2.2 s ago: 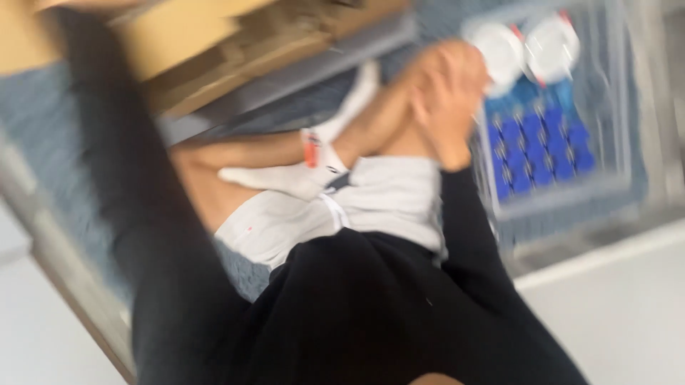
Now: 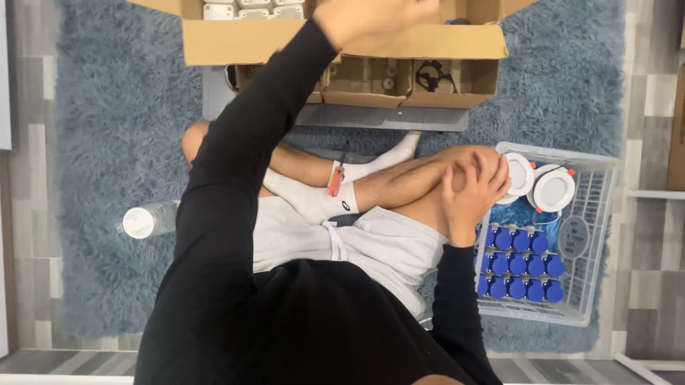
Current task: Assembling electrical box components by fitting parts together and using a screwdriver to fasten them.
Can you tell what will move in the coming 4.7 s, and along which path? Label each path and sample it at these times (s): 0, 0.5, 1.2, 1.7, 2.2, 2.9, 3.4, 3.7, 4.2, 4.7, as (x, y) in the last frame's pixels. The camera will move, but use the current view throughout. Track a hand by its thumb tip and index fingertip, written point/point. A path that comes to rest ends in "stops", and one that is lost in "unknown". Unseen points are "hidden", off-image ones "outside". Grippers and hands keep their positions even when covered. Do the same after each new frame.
blue socket with black back: hidden (341, 125) (346, 136) stops
black rubber gasket: hidden hidden hidden (435, 89) (440, 123) (354, 147) (345, 150) (345, 144) stops
left hand: (430, 2)/(416, 15) (342, 145)/(352, 114) (343, 148)/(352, 125) (344, 148)/(352, 127) (342, 155)/(344, 133) (337, 164)/(340, 160) (334, 155)/(336, 149) stops
right hand: (447, 168)/(457, 165) (458, 95)/(442, 89) (430, 80)/(448, 97) (445, 89)/(446, 87) (451, 122)/(477, 109) (364, 150)/(366, 136) (354, 151)/(354, 145) (353, 148)/(353, 142) (354, 148)/(354, 143) (352, 149)/(354, 148)

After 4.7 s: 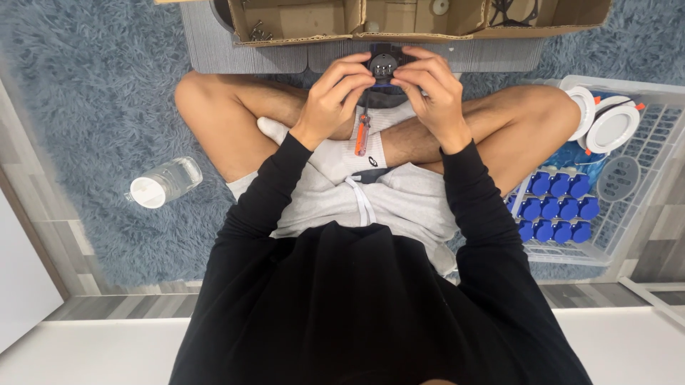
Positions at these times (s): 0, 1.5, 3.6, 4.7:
blue socket with black back: (383, 67) (387, 65) (322, 84) (319, 82)
black rubber gasket: (383, 70) (386, 65) (328, 84) (325, 80)
left hand: (367, 86)/(372, 84) (391, 81)/(375, 38) (312, 95)/(313, 51) (318, 94)/(315, 46)
right hand: (390, 78)/(395, 78) (408, 53)/(406, 46) outside (378, 142)/(382, 65)

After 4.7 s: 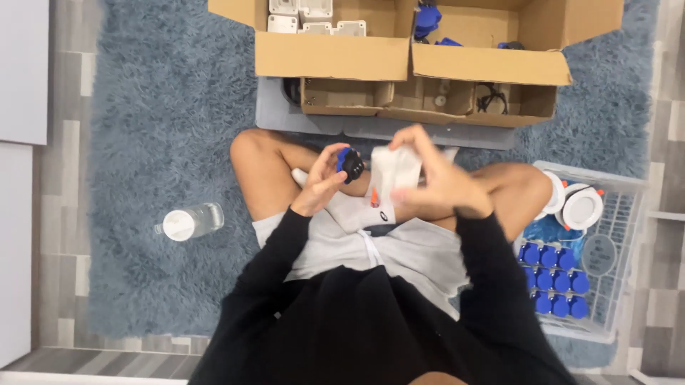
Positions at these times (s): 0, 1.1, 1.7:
blue socket with black back: (349, 165) (410, 200) (404, 198)
white plastic junction box: (394, 175) (415, 210) (407, 208)
left hand: (347, 173)/(347, 143) (418, 218)/(424, 191) (408, 220)/(411, 189)
right hand: (394, 199)/(397, 149) (396, 217)/(409, 180) (396, 215)/(409, 178)

